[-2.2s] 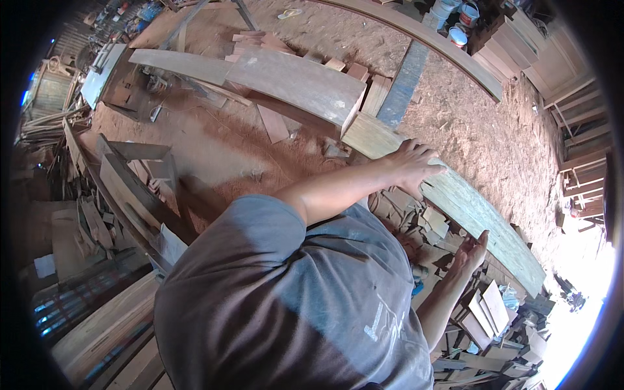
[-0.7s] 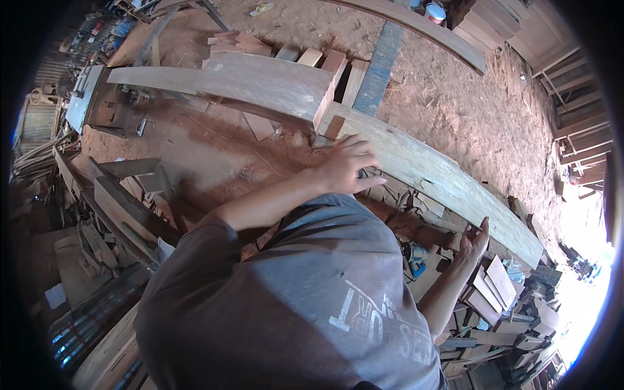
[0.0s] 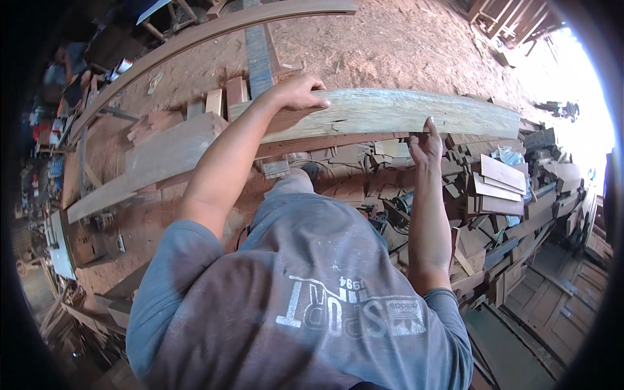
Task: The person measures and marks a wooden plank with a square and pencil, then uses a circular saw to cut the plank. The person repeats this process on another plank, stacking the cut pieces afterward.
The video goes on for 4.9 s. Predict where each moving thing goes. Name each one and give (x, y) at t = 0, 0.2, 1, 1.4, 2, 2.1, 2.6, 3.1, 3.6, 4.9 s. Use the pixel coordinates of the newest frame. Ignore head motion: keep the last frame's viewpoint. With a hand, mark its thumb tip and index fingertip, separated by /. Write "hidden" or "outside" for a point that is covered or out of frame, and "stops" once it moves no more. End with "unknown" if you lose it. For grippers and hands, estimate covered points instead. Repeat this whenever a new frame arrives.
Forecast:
long pale wooden plank: (380, 110) (381, 96) (368, 105) (371, 108) (358, 111) (356, 110) (353, 111) (356, 113) stops
left hand: (329, 104)/(322, 91) (328, 95)/(321, 80) (316, 129)/(322, 120) (316, 137)/(319, 127) (317, 142)/(315, 103) (317, 143)/(315, 104) (314, 142)/(312, 104) (309, 142)/(309, 105) (300, 139)/(305, 102) (309, 140)/(310, 101)
right hand: (431, 117)/(426, 112) (435, 105)/(429, 97) (427, 111)/(428, 112) (423, 115)/(423, 116) (423, 116)/(421, 118) (422, 116)/(420, 118) (422, 116)/(419, 119) (418, 119)/(417, 118) (420, 115)/(416, 115) (426, 117)/(420, 117)

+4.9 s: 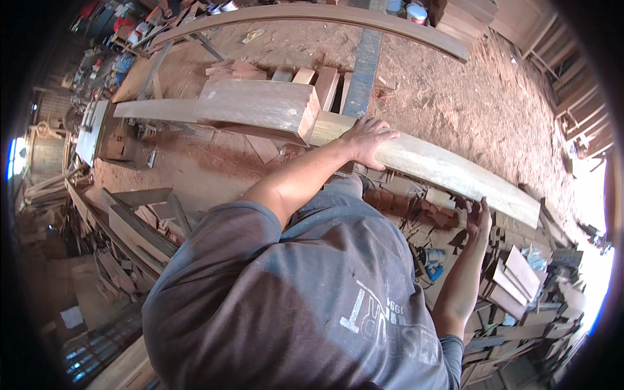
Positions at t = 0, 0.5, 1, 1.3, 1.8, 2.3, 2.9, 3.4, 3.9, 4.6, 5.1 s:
long pale wooden plank: (434, 163) (428, 161) (420, 158) (409, 157) (412, 156) (413, 157) (412, 158) (417, 157) (416, 157) (412, 155) (411, 154)
left hand: (380, 167)/(397, 133) (382, 169)/(396, 134) (385, 170)/(396, 138) (324, 170)/(324, 169) (297, 149)/(289, 143) (291, 149)/(287, 143) (287, 150)/(285, 145) (324, 173)/(321, 168) (322, 154)/(360, 117) (321, 153)/(360, 116) (325, 132)/(360, 118)
right hand: (485, 197)/(480, 194) (480, 187)/(494, 190) (436, 189)/(438, 142) (436, 190)/(438, 143) (436, 188)/(437, 142) (435, 187)/(434, 142) stops

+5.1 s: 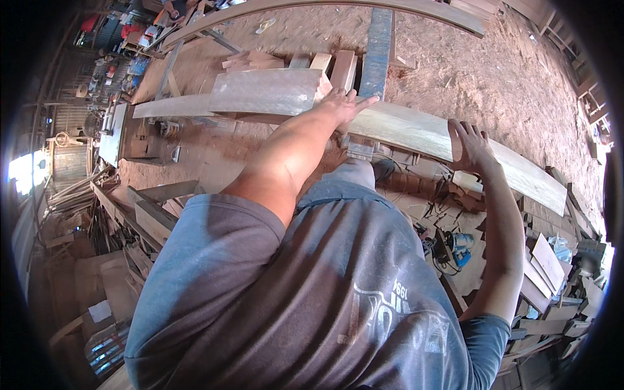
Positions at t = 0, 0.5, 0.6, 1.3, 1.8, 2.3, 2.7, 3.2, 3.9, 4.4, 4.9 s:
long pale wooden plank: (433, 135) (434, 135) (433, 136) (455, 143) (498, 157) (495, 150) (492, 153) (493, 153) (483, 153) (470, 148) (470, 148)
metal try square: hidden hidden hidden hidden hidden (359, 340) (353, 336) (357, 333) (378, 314) (444, 222) (442, 158)
black pencil: hidden hidden hidden hidden hidden hidden hidden (340, 328) (356, 325) (434, 268) (434, 247)
left hand: (343, 116)/(377, 99) (342, 134)/(377, 98) (345, 136)/(378, 97) (384, 152)/(414, 108) (465, 166)/(483, 139) (464, 155)/(484, 131) (459, 158)/(483, 137) (458, 160)/(485, 139) (457, 158)/(468, 140) (428, 196)/(437, 195) (429, 150)/(429, 144)
right hand: (456, 167)/(454, 119) (455, 166)/(453, 119) (454, 166)/(452, 119) (451, 151)/(452, 118) (419, 197)/(435, 181) (395, 313)/(397, 317) (337, 336)/(337, 336) (344, 315)/(338, 330) (351, 318)/(351, 319) (441, 259)/(442, 254) (442, 227)/(431, 220)

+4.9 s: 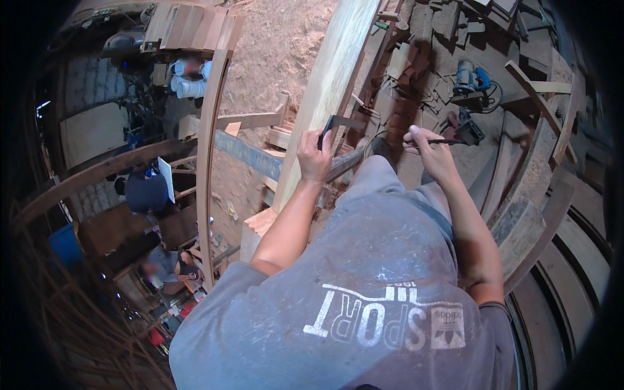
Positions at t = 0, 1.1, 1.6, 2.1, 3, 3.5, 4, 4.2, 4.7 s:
metal try square: (336, 121) (336, 118) (337, 117) (337, 118) (314, 101) (315, 104) (317, 104) (317, 104) (309, 109)
black pencil: (437, 141) (377, 115) (374, 115) (366, 116) (419, 151) (413, 129) (376, 102) (364, 100) (401, 109)
left hand: (329, 133)/(323, 133) (332, 130)/(326, 128) (334, 131)/(328, 129) (334, 132)/(328, 129) (335, 140)/(327, 126) (348, 135)/(344, 120) (349, 136)/(345, 120) (349, 137)/(345, 120) (326, 135)/(316, 122)
right hand: (413, 129)/(406, 138) (358, 116)/(354, 111) (354, 114)/(352, 109) (349, 114)/(346, 108) (395, 153)/(391, 145) (388, 132)/(386, 127) (354, 106)/(356, 103) (345, 107)/(344, 102) (381, 107)/(376, 102)

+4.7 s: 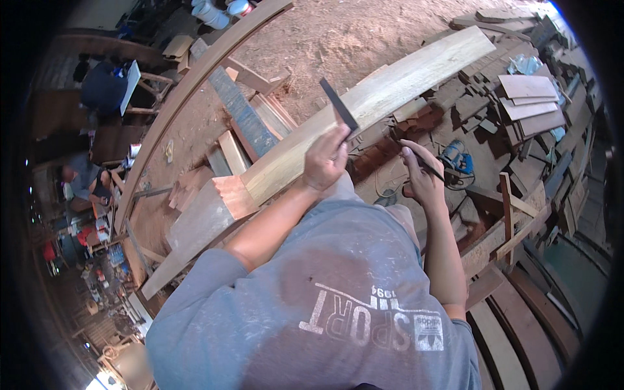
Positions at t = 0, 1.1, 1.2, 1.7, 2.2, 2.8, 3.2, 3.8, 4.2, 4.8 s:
metal try square: (341, 109) (428, 300) (429, 298) hidden hidden hidden hidden hidden hidden hidden
black pencil: (422, 163) (404, 317) (408, 320) hidden hidden hidden hidden hidden hidden hidden
triangular wooden guide jig: (511, 214) (511, 214) (511, 214) (511, 210) (515, 184) (352, 117) (337, 122) stops
left hand: (345, 142)/(346, 126) (358, 109)/(348, 85) (358, 111)/(348, 86) (359, 115)/(349, 92) (338, 105)/(331, 94) (316, 122)/(299, 108) (317, 132)/(299, 113) (313, 134)/(304, 120) stops
right hand: (408, 151)/(405, 144) (420, 312)/(427, 315) (418, 316)/(424, 320) (494, 248)/(501, 255) (499, 213)/(497, 216) (389, 158)/(400, 144) (370, 162)/(381, 146) (368, 165)/(379, 149) stops

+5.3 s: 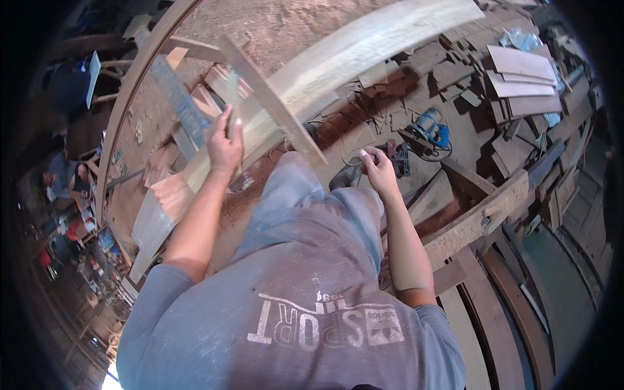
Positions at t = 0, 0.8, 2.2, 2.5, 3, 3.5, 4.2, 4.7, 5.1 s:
long pale wooden plank: (312, 73) (312, 73) (312, 73) (312, 73) (312, 73) (312, 73) (312, 74) (332, 60) (350, 49)
triangular wooden guide jig: (265, 107) (224, 129) (272, 108) (276, 101) (268, 101) (276, 100) (272, 105) (288, 93) (314, 75)
red circular saw: (390, 159) (393, 156) (389, 159) (399, 168) (405, 184) (403, 153) (402, 80) (411, 73) (437, 69)
left hand: (238, 121)/(232, 106) (209, 134)/(202, 119) (244, 119)/(238, 105) (252, 114)/(245, 99) (251, 111)/(243, 93) (250, 113)/(240, 94) (244, 118)/(235, 100) (257, 104)/(249, 86) (280, 84)/(272, 67)
right hand: (361, 153)/(364, 152) (379, 147)/(384, 146) (392, 156)/(397, 150) (402, 170)/(406, 162) (416, 194)/(414, 191) (407, 145)/(419, 129) (392, 47)/(389, 57) (408, 40)/(412, 45) (429, 30)/(428, 32)

